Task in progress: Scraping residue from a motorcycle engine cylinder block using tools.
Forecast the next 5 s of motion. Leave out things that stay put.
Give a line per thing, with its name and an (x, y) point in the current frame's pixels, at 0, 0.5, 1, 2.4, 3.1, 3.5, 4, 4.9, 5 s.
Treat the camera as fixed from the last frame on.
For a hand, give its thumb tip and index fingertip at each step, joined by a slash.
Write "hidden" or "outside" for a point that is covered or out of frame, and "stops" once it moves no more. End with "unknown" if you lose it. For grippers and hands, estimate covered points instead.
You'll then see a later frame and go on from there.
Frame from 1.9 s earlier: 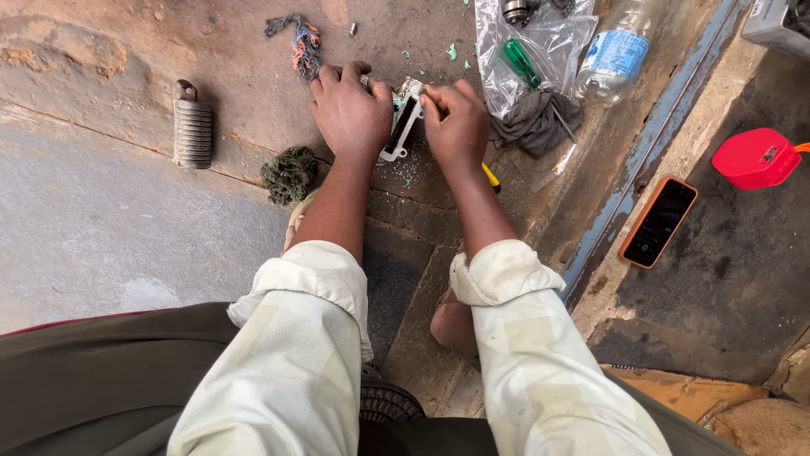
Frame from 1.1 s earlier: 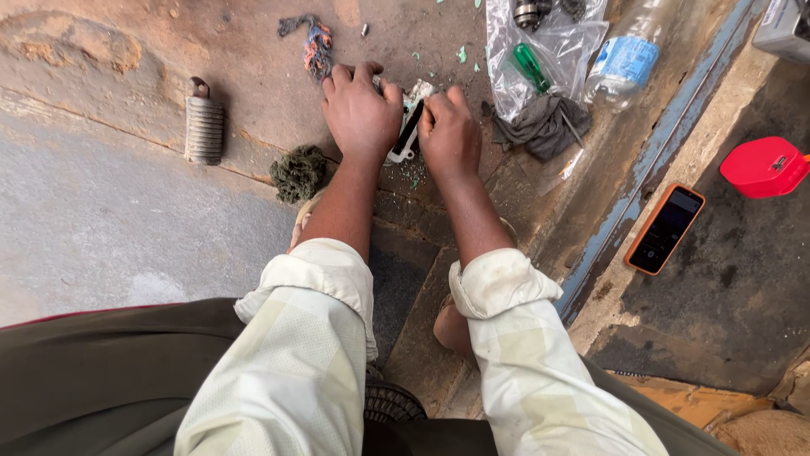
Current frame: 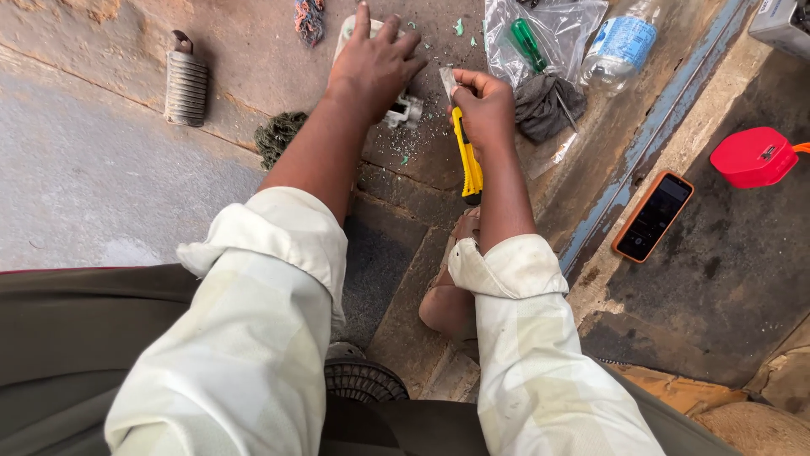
metal engine cylinder block: (395, 101) (400, 85) (399, 62) (396, 70) (398, 67) stops
yellow utility knife: (463, 142) (482, 120) (480, 118) (496, 113) (488, 104) (487, 106) (491, 130) (483, 110) (484, 109)
left hand: (386, 92)/(427, 52) (393, 83)/(434, 20) (379, 133)/outside (385, 142)/(367, 20) (379, 156)/(371, 16) (365, 148)/(368, 20) (353, 110)/(365, 14) (373, 154)/(367, 30) (373, 154)/(369, 44)
right hand: (453, 91)/(452, 76) (405, 101)/(405, 90) (402, 104)/(404, 101) (417, 101)/(416, 98) (407, 102)/(410, 101) (405, 97)/(407, 96) (411, 100)/(413, 98) (406, 106)/(403, 99) (406, 101)/(403, 97)

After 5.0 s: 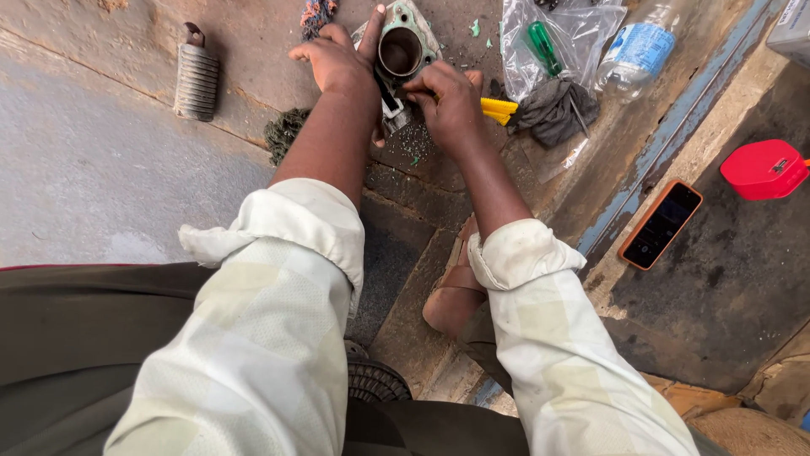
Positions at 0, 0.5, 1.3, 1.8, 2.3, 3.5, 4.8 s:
left hand: (375, 150)/(373, 38) (381, 138)/(370, 3) (383, 140)/outside (387, 138)/(369, 5) stops

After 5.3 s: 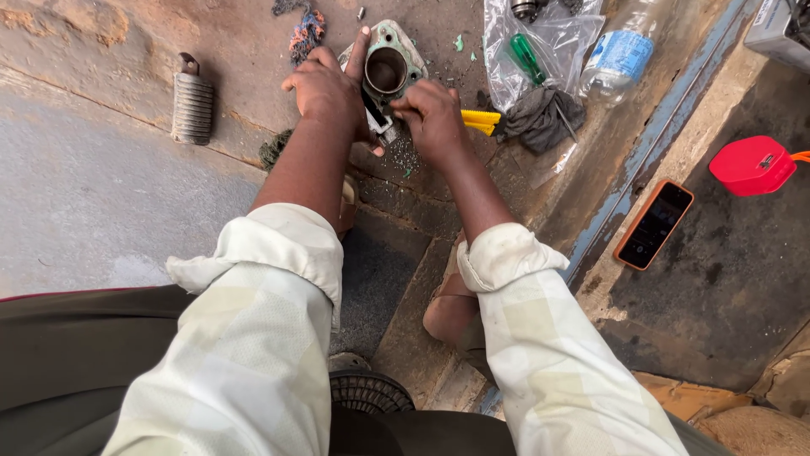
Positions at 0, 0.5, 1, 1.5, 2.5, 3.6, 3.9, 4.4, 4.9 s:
right hand: (397, 109)/(399, 112) (397, 104)/(400, 104) (399, 113)/(397, 116) (397, 110)/(399, 110) (393, 111)/(396, 112) (389, 103)/(393, 109) (386, 98)/(385, 103) (386, 96)/(384, 101) (393, 101)/(395, 104)

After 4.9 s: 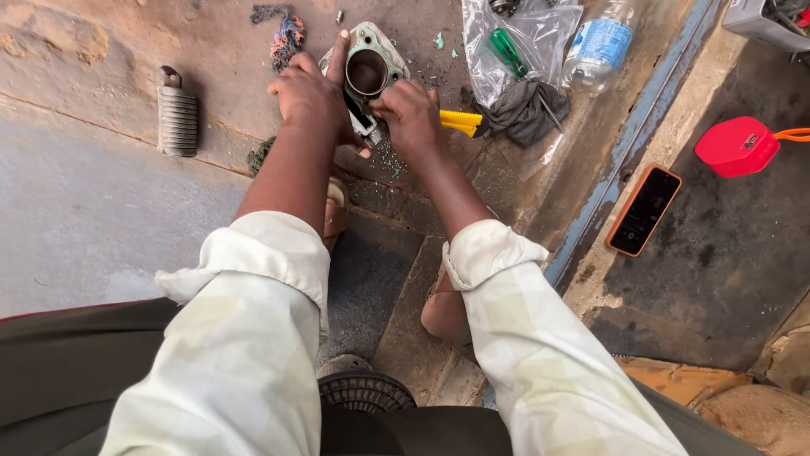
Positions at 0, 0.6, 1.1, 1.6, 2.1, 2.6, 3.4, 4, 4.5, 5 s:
left hand: (366, 156)/(335, 31) (369, 157)/(338, 35) (366, 157)/(335, 35) (366, 158)/(335, 31) (368, 158)/(339, 36) (359, 141)/(342, 35) (367, 152)/(339, 33) (367, 155)/(337, 32) (370, 156)/(339, 34) (363, 151)/(336, 30)

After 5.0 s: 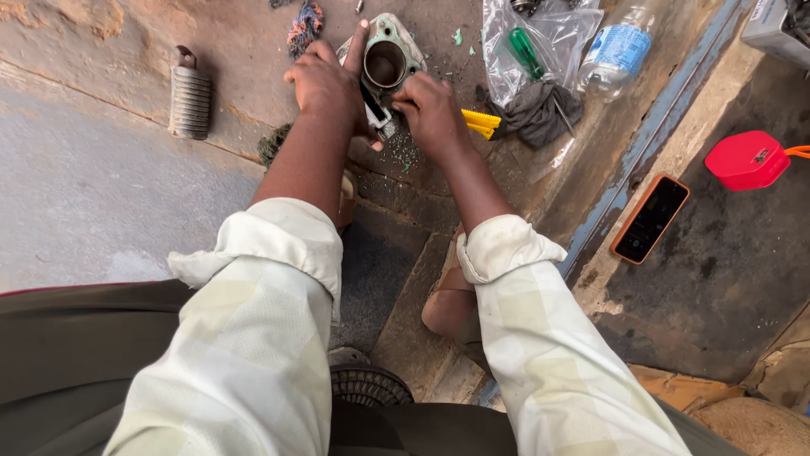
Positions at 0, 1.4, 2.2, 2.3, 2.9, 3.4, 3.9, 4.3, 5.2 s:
metal engine cylinder block: (382, 71) (383, 75) (385, 69) (396, 59) (396, 59) (396, 59) (397, 52) (407, 63) (406, 65)
yellow utility knife: (470, 119) (468, 120) (426, 113) (421, 118) (409, 90) (360, 112) (310, 134) (322, 146) (310, 147)
left hand: (374, 144)/(355, 20) (381, 153)/(358, 23) (379, 144)/(345, 29) (374, 121)/(334, 23) (423, 116)/(426, 58) (382, 78)/(375, 82) (384, 91)/(380, 77) (391, 99)/(383, 90) (388, 97)/(383, 87)
right hand: (398, 102)/(404, 99) (395, 119)/(399, 117) (455, 51)/(457, 51) (446, 52)/(450, 51) (438, 54)/(444, 62) (430, 20)/(442, 12) (403, 49)/(401, 6) (405, 47)/(396, 37) (406, 39)/(386, 22)

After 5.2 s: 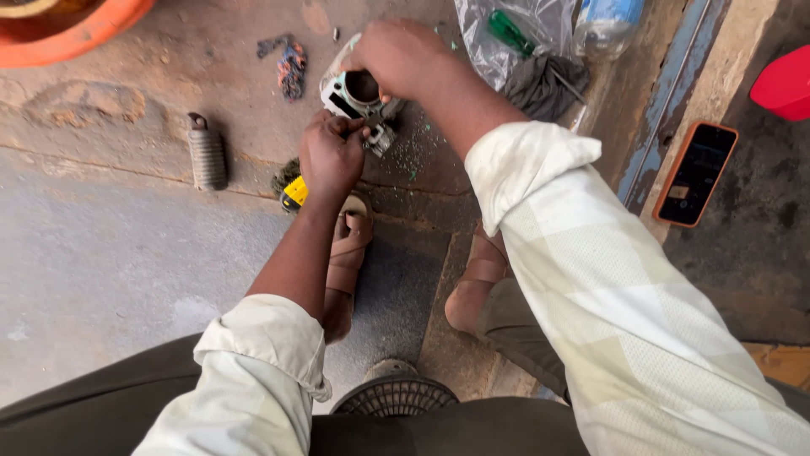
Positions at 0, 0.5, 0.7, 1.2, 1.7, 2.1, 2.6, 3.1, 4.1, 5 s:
metal engine cylinder block: (359, 95) (357, 92) (359, 93) (352, 84) (346, 67) (352, 81) (357, 102) (352, 107) (361, 106) (351, 83)
yellow utility knife: (300, 187) (298, 180) (301, 185) (293, 175) (289, 170) (296, 182) (300, 197) (294, 195) (295, 198) (302, 188)
left hand: (363, 124)/(357, 115) (362, 127)/(355, 123) (363, 124)/(358, 118) (357, 123)/(348, 120) (354, 116)/(347, 112) (360, 130)/(353, 126) (362, 133)/(354, 128) (360, 137)/(354, 134) (355, 135)/(352, 126) (378, 152)/(373, 147)
right hand: (363, 67)/(342, 57) (352, 71)/(356, 69) (365, 68)/(345, 56) (339, 62)/(350, 70) (329, 44)/(347, 56) (338, 61)/(351, 67) (352, 75)/(344, 71) (348, 84)/(341, 81) (353, 75)/(350, 75) (346, 66)/(355, 71)

